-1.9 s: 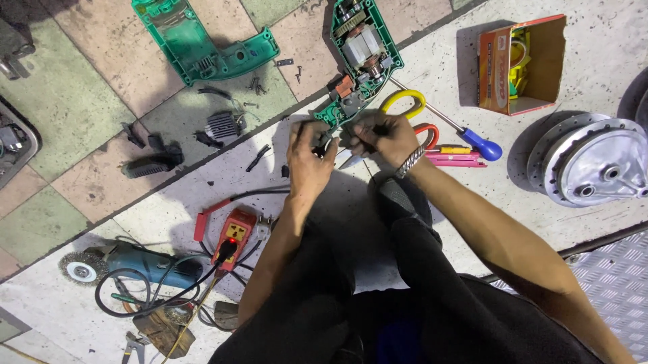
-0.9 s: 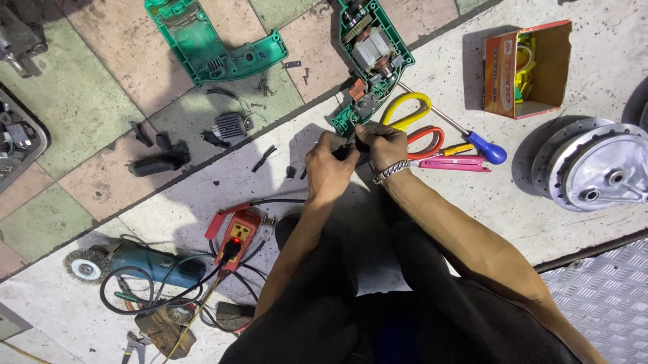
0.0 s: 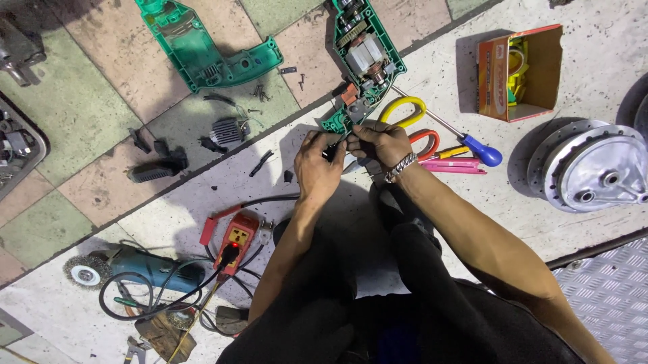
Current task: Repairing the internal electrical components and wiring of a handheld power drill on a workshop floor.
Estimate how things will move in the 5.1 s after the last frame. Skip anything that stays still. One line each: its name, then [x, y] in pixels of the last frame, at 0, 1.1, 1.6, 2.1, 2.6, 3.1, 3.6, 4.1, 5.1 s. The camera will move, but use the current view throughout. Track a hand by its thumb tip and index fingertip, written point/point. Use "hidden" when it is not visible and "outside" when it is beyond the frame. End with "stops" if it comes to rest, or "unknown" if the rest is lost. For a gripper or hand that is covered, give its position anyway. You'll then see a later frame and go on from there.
opened green power drill with motor: [366, 65] [366, 65] [366, 65] [366, 65] [366, 65] [366, 65] [366, 65] [378, 62] [381, 60]
black power cord: [281, 197] [279, 200] [278, 199] [271, 198] [272, 201] [272, 201] [271, 203] [289, 203] [334, 188]
left hand: [342, 145]/[338, 142] [340, 125]/[337, 128] [339, 127]/[335, 127] [344, 139]/[338, 125] [341, 135]/[338, 128] [341, 141]/[337, 137] [343, 125]/[336, 127] [346, 134]/[330, 115] [360, 128]/[350, 110]
right hand: [352, 125]/[355, 130] [351, 125]/[352, 132] [355, 124]/[355, 129] [348, 126]/[353, 135] [342, 132]/[347, 130] [340, 130]/[345, 128] [348, 124]/[351, 127] [355, 125]/[360, 128] [374, 124]/[373, 128]

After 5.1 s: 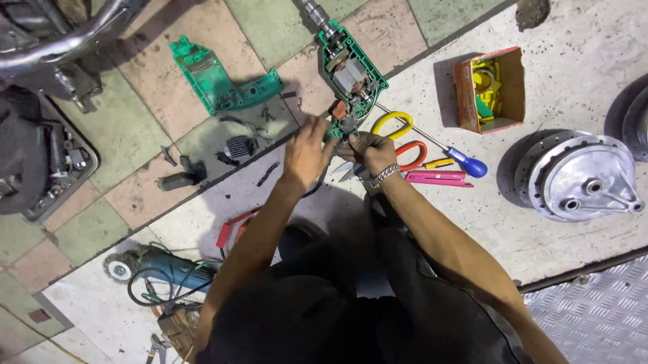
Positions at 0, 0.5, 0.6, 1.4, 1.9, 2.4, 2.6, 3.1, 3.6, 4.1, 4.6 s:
scissors with red and yellow handles: [393, 144] [393, 144] [393, 144] [376, 144] [380, 160] [372, 192] [366, 190] [358, 191] [361, 198] [406, 159] [419, 177]
black power cord: [312, 190] [275, 200] [276, 199] [269, 200] [266, 201] [306, 201] [306, 200] [306, 202] [298, 202] [262, 201] [240, 183]
left hand: [334, 138]/[325, 123] [338, 148]/[338, 142] [339, 149]/[339, 145] [323, 149]/[322, 150] [319, 151]/[318, 148] [319, 153]/[315, 152] [319, 153]/[310, 156] [320, 154]/[304, 158] [281, 140]/[273, 143] [316, 146]/[311, 145] [298, 131]/[290, 129]
right hand: [348, 135]/[351, 140] [344, 138]/[346, 139] [346, 139]/[347, 139] [379, 155]/[378, 145] [399, 168]/[385, 141] [365, 182]/[364, 191] [359, 178]/[361, 190] [344, 178]/[352, 190] [357, 206]/[355, 193] [406, 174]/[409, 146] [314, 131]/[299, 108]

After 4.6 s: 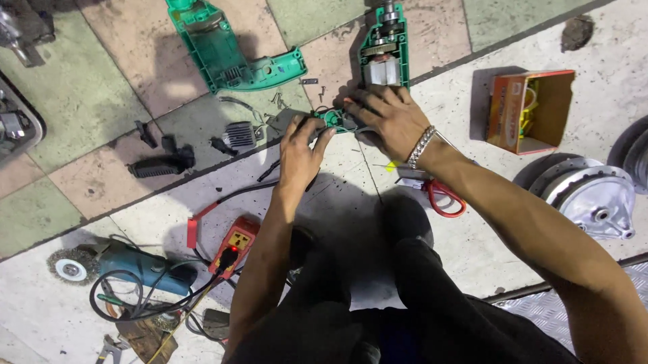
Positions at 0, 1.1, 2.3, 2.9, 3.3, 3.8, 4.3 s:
opened green power drill with motor: [383, 77] [400, 78] [394, 67] [384, 76] [383, 78] stops
black power cord: [263, 185] [242, 185] [248, 204] [248, 204] [248, 204] [248, 204] [295, 198]
left hand: [336, 130]/[326, 127] [327, 131]/[312, 116] [352, 143]/[335, 106] [362, 133]/[356, 99] [365, 140]/[355, 98] [359, 134]/[344, 91] [344, 143]/[333, 119]
right hand: [357, 134]/[345, 106] [355, 130]/[345, 115] [379, 132]/[349, 77] [382, 114]/[360, 67] [383, 104]/[360, 71] [380, 145]/[350, 89] [371, 130]/[352, 96]

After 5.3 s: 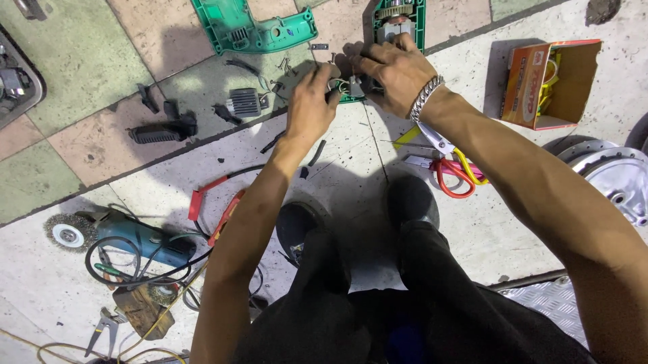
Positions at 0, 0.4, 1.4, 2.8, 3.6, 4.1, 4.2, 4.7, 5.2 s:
opened green power drill with motor: [391, 47] [391, 48] [391, 47] [382, 42] [373, 38] [374, 40] [374, 40] [373, 40] [379, 31]
left hand: [337, 95]/[329, 65] [333, 95]/[327, 66] [339, 99]/[331, 70] [340, 110]/[331, 87] [335, 103]/[327, 85] [337, 105]/[327, 84] [336, 104]/[327, 85] [338, 106]/[328, 86] [343, 95]/[342, 65]
right hand: [375, 91]/[357, 58] [373, 87]/[350, 72] [370, 82]/[348, 72] [352, 79]/[341, 70] [348, 78]/[337, 67] [347, 81]/[340, 70] [348, 80]/[341, 71] [346, 78]/[338, 71] [348, 85]/[352, 69]

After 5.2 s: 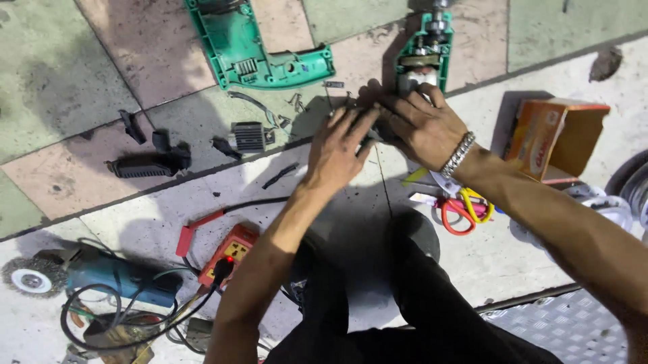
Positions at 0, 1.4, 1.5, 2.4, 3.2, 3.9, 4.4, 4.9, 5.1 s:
opened green power drill with motor: [419, 83] [419, 99] [418, 98] [419, 101] [420, 99] [427, 93] [423, 91] stops
black power cord: [268, 200] [258, 209] stops
left hand: [372, 140]/[377, 113] [375, 135]/[384, 113] [375, 135]/[381, 112] [377, 143]/[381, 122] [379, 139]/[384, 120] [389, 140]/[394, 120] [388, 137]/[391, 124] stops
right hand: [380, 132]/[387, 118] [411, 138]/[424, 103] [412, 139]/[423, 105] [411, 136]/[430, 106] [412, 135]/[427, 98] [415, 135]/[435, 93] [411, 134]/[433, 92] [409, 135]/[427, 95] [406, 138]/[426, 92]

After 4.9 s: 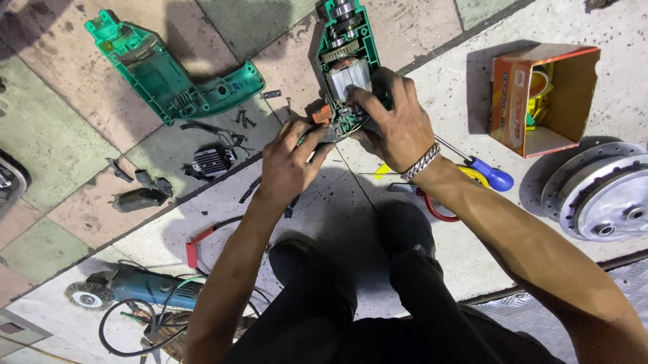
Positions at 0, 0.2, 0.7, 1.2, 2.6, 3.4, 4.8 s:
black power cord: [231, 219] [231, 219] [231, 219] [240, 217] [233, 198] stops
left hand: [331, 142]/[325, 130] [334, 140]/[327, 129] [320, 153]/[303, 118] [311, 146]/[308, 125] [296, 153]/[295, 148] [301, 150]/[297, 145] [310, 135]/[297, 120]
right hand: [351, 131]/[352, 89] [350, 135]/[351, 85] [339, 137]/[377, 72] [337, 133]/[378, 69] [336, 133]/[380, 63] stops

